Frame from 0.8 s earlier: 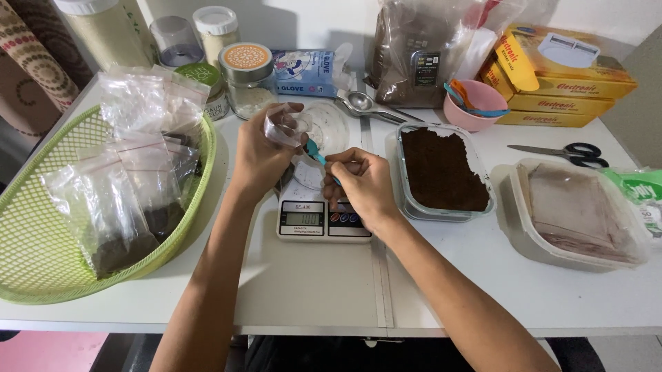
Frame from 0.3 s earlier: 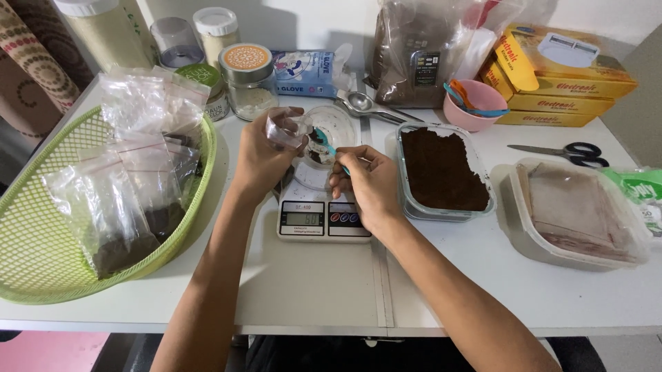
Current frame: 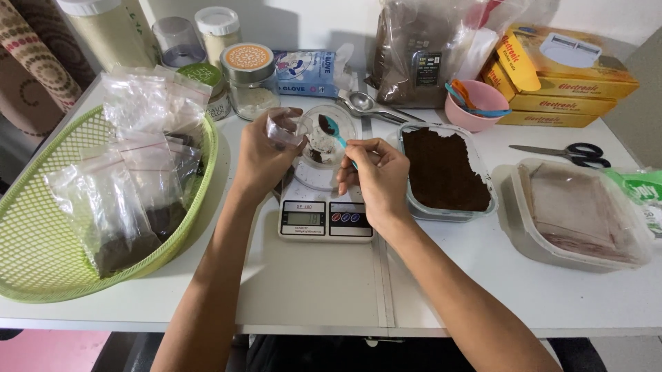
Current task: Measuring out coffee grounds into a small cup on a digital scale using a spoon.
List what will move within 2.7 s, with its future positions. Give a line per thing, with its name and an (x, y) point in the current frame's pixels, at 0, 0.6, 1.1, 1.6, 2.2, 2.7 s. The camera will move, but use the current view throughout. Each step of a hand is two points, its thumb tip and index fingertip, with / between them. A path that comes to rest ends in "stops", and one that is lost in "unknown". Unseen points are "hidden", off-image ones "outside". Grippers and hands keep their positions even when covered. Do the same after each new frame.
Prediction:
teal measuring spoon: (340, 139) (321, 144) (314, 148) (348, 129) (333, 143) (342, 131)
small clear plastic cup: (327, 138) (327, 138) (327, 138) (327, 138) (325, 122) (320, 118)
left hand: (306, 137)/(299, 117) (315, 143)/(311, 118) (314, 150)/(311, 119) (304, 145)/(307, 118) (305, 137)/(296, 109) (297, 141)/(293, 108)
right hand: (347, 148)/(346, 148) (332, 153)/(329, 151) (327, 155)/(321, 148) (361, 132)/(354, 126) (339, 150)/(334, 148) (349, 143)/(346, 132)

